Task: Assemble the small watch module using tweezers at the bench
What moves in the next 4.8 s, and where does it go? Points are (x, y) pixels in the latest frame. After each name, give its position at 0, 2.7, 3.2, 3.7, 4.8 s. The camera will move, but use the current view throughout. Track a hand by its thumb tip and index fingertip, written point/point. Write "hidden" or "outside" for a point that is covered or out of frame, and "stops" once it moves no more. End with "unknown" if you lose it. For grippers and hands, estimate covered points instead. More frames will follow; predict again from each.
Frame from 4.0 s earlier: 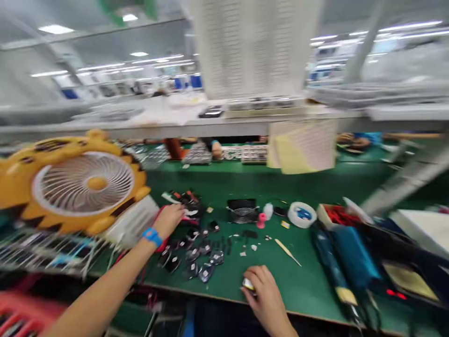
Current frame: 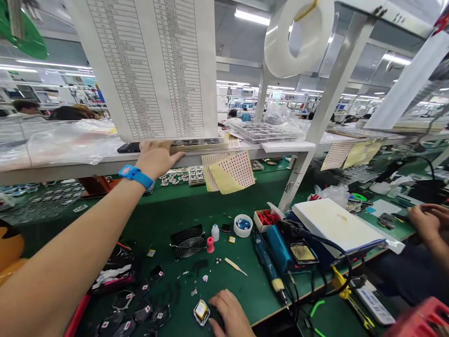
small watch module with yellow-edged battery: (201, 312) (201, 312) (207, 316) (207, 318) outside
left hand: (182, 152)/(174, 145) outside (204, 325)/(207, 303) (209, 335)/(205, 302) outside/(202, 328)
right hand: (211, 323)/(207, 307) (213, 320)/(212, 319) (214, 315)/(212, 313) (206, 322)/(206, 312) outside

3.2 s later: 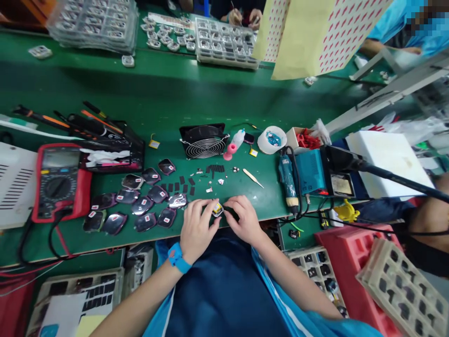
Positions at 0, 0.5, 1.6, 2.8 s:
small watch module with yellow-edged battery: (217, 210) (221, 215) (218, 236) (219, 240)
left hand: (214, 214)/(218, 202) (224, 226)/(219, 203) (224, 245)/(221, 227) (221, 257)/(219, 225)
right hand: (225, 210)/(222, 208) (222, 219)/(219, 209) (228, 241)/(217, 237) (238, 252)/(230, 256)

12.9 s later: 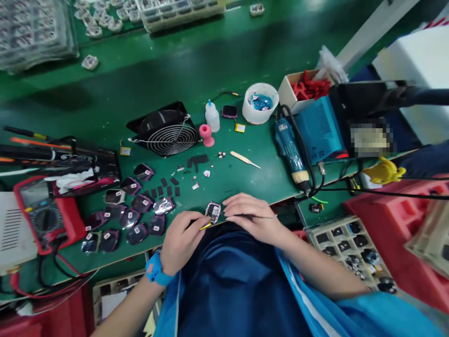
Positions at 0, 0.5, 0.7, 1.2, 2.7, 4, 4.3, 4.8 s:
black tweezers: (251, 216) (247, 236) (247, 236) (247, 236) (242, 245) (245, 204) (244, 220) (245, 228)
right hand: (227, 218)/(224, 218) (225, 229)/(219, 229) (225, 229)/(219, 229) (224, 228)/(218, 228) (222, 232)/(216, 230) (224, 208)/(225, 209) (224, 222)/(219, 221) (223, 228)/(218, 226)

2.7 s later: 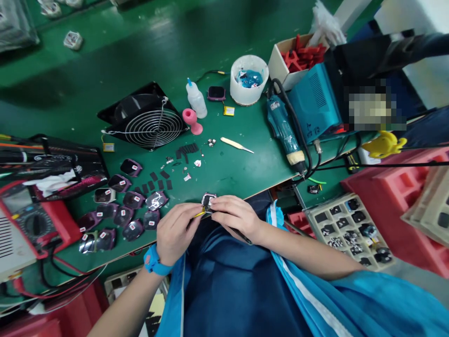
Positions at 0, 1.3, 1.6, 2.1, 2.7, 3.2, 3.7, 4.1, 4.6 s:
black tweezers: (237, 232) (236, 192) (235, 208) (238, 216) (235, 185) (237, 166) (235, 169) (235, 167) (248, 168)
left hand: (201, 213)/(205, 211) (204, 216)/(207, 210) (202, 216)/(207, 209) (204, 215)/(208, 210) (204, 216)/(208, 208) (206, 214)/(202, 204) (199, 205)/(195, 194) (196, 180)/(204, 177) (200, 188)/(205, 186)
right hand: (216, 222)/(209, 221) (216, 198)/(217, 199) (216, 211)/(211, 211) (217, 217)/(210, 217) (212, 193)/(217, 193) (219, 167)/(224, 165) (216, 170)/(214, 173) (216, 167)/(212, 169) (230, 170)/(228, 178)

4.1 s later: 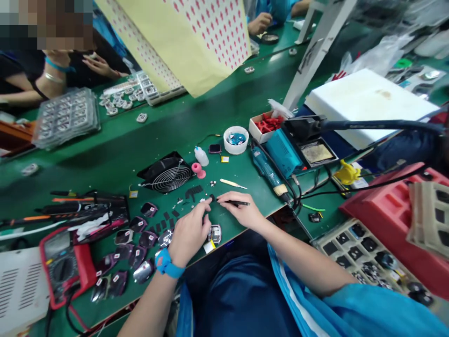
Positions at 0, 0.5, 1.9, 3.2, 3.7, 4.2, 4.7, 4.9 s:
black tweezers: (234, 202) (244, 202) (234, 208) (234, 208) (234, 209) (237, 208) (244, 217) (235, 228)
left hand: (204, 215)/(210, 212) (207, 222)/(211, 220) (199, 245)/(204, 244) (212, 244)/(215, 246) (211, 243)/(215, 246) (211, 242)/(214, 241) stops
right hand: (219, 203)/(216, 205) (230, 205)/(229, 212) (214, 242)/(212, 240) (219, 241)/(219, 243) (229, 221)/(228, 217) (235, 209)/(237, 212) (227, 223)/(227, 223) (219, 235)/(217, 236)

